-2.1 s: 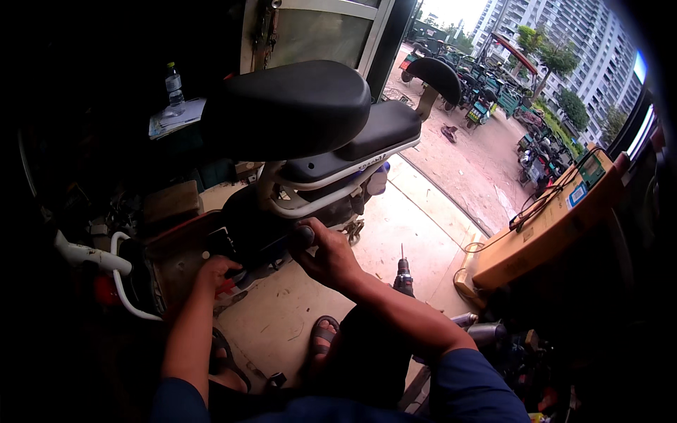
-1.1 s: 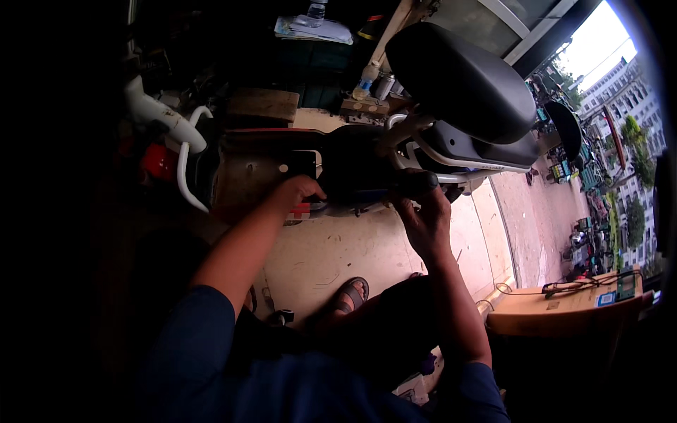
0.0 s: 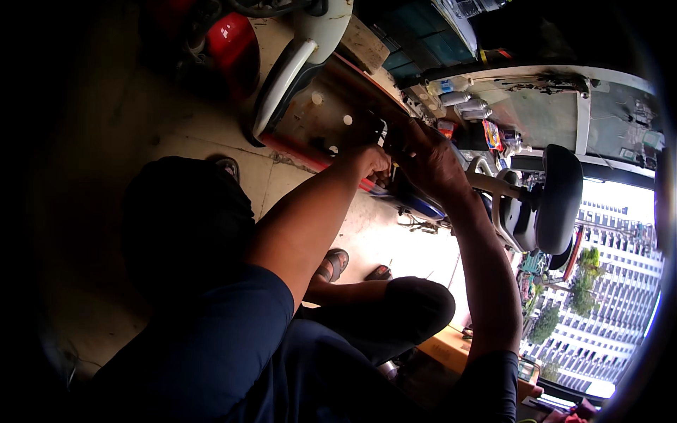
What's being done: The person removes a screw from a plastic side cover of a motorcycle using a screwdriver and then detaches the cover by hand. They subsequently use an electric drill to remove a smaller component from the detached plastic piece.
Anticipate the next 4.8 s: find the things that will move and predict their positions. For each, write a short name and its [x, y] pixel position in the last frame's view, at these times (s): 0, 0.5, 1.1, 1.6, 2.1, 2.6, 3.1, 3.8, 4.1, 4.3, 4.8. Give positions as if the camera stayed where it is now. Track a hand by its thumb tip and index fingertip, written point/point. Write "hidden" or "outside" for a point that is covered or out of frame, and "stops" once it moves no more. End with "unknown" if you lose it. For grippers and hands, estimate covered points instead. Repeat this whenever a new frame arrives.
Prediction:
right hand: [395, 153]/[392, 112] [395, 152]/[389, 117] [393, 154]/[387, 120] [393, 156]/[388, 121] [379, 159]/[376, 137] [376, 158]/[369, 149] [376, 155]/[373, 144] [379, 153]/[372, 138] [374, 147]/[360, 131] [374, 150]/[364, 136] [374, 153]/[369, 144]

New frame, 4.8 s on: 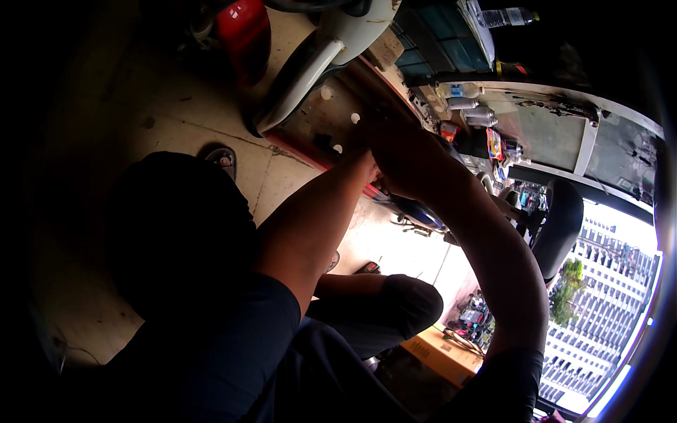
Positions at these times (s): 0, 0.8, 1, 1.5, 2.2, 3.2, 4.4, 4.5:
long screwdriver with dark red and yellow handle: hidden hidden hidden hidden [412, 152] [415, 163] [427, 163] [434, 163]
left hand: [397, 174]/[395, 175] [398, 176]/[395, 178] [397, 176]/[395, 178] [402, 172]/[397, 176] [400, 182]/[399, 181] [400, 185]/[397, 185] [392, 160]/[391, 162] [390, 149]/[390, 150]
right hand: [389, 167]/[384, 156] [390, 167]/[392, 151] [392, 166]/[396, 152] [404, 160]/[403, 148] [420, 158]/[418, 141] [426, 176]/[421, 165] [442, 160]/[441, 152] [453, 172]/[454, 165]

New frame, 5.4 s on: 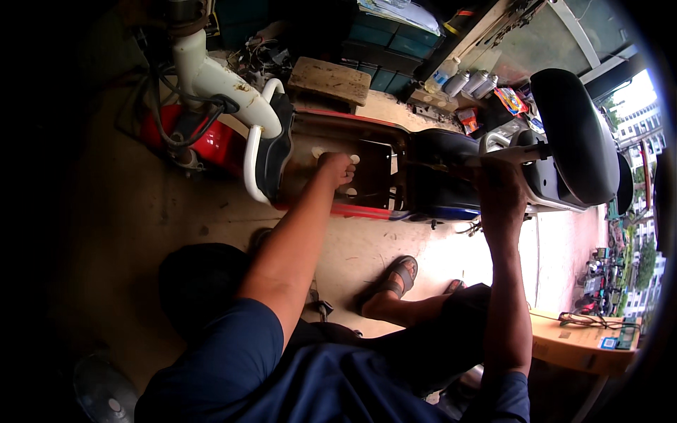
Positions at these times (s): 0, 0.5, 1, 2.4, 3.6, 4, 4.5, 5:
long screwdriver with dark red and yellow handle: [453, 168] [446, 163] [416, 136] [370, 137] [375, 133] stops
left hand: [350, 160]/[351, 159] [312, 153]/[311, 153] [440, 139]/[438, 150] [348, 125]/[338, 125] [354, 116]/[346, 119] [357, 114]/[347, 114] [353, 116]/[342, 121] [352, 115]/[342, 121]
right hand: [480, 172]/[484, 163] [471, 165]/[475, 157] [458, 155]/[457, 148] [393, 140]/[382, 132] [397, 137]/[389, 131] [402, 139]/[393, 134] stops

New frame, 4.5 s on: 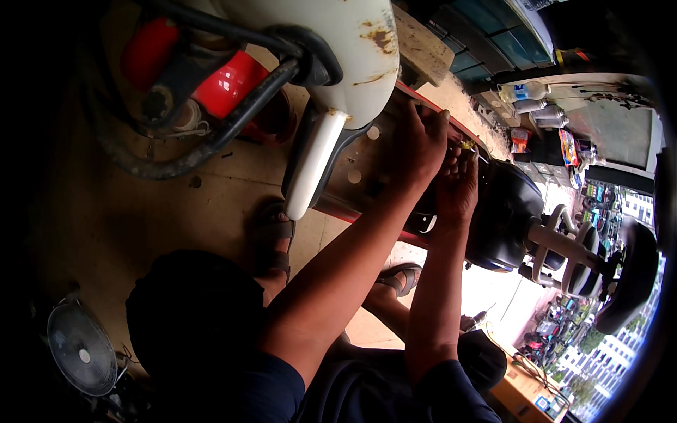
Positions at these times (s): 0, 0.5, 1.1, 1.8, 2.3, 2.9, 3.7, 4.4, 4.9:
left hand: [445, 115]/[426, 110] [447, 114]/[428, 112] [445, 114]/[428, 114] [443, 115]/[427, 115] [446, 117]/[428, 116] [440, 117]/[425, 115] [441, 118]/[426, 119] [445, 118]/[431, 119] [456, 123]/[446, 116]

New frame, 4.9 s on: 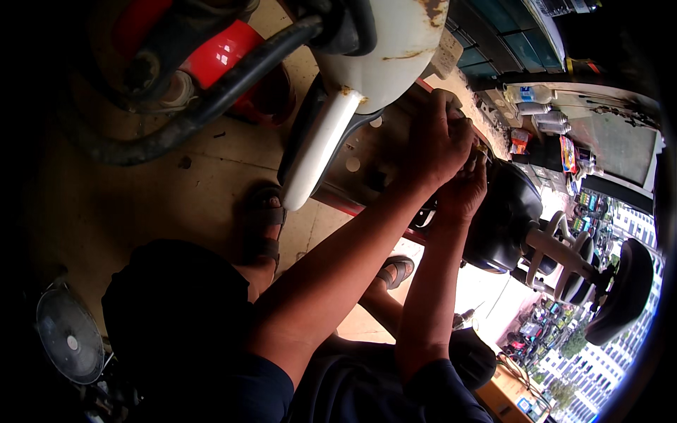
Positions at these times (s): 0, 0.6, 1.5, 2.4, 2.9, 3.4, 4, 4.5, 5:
long screwdriver with dark red and yellow handle: [473, 144] [474, 139] [474, 140] [471, 139] [471, 140] [471, 140] [470, 190] [417, 239] [415, 229]
left hand: [464, 118]/[455, 110] [473, 116]/[459, 107] [466, 118]/[453, 93] [457, 110]/[447, 103] [456, 112]/[446, 110] [456, 110]/[446, 103] [480, 119]/[470, 136] [469, 225]/[461, 220] [457, 220]/[454, 210]
right hand: [485, 156]/[477, 144] [484, 157]/[479, 143] [488, 150]/[478, 137] [483, 153]/[467, 139] [484, 152]/[470, 140] [486, 152]/[474, 140] [482, 266]/[476, 262] [489, 264]/[508, 245] [493, 258]/[513, 235]

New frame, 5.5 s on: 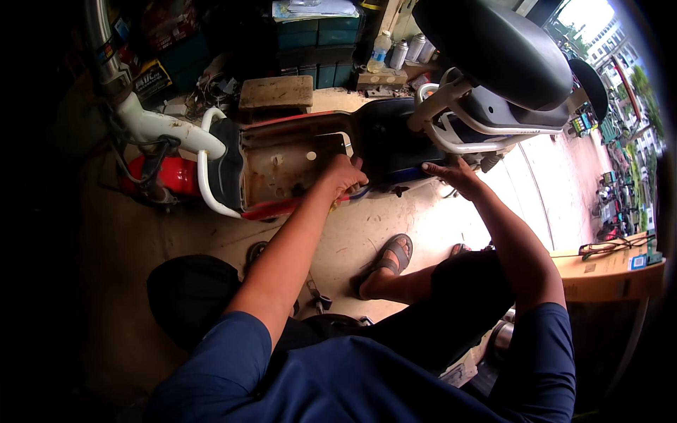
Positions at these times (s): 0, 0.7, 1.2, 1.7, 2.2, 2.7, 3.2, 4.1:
long screwdriver with dark red and yellow handle: [336, 202] [335, 203] [337, 203] [337, 204] [339, 204] [338, 206] [332, 204] [316, 218]
left hand: [366, 181]/[358, 172] [365, 181]/[358, 175] [368, 180]/[358, 173] [364, 182]/[357, 174] [365, 180]/[356, 174] [366, 181]/[354, 176] [361, 179]/[353, 173] [354, 189]/[345, 176]
right hand: [426, 168]/[437, 153] [431, 168]/[432, 157] [439, 167]/[437, 158] [443, 167]/[436, 159] [443, 164]/[437, 158] [442, 167]/[433, 168] [433, 169]/[428, 165] [430, 158]/[413, 160]

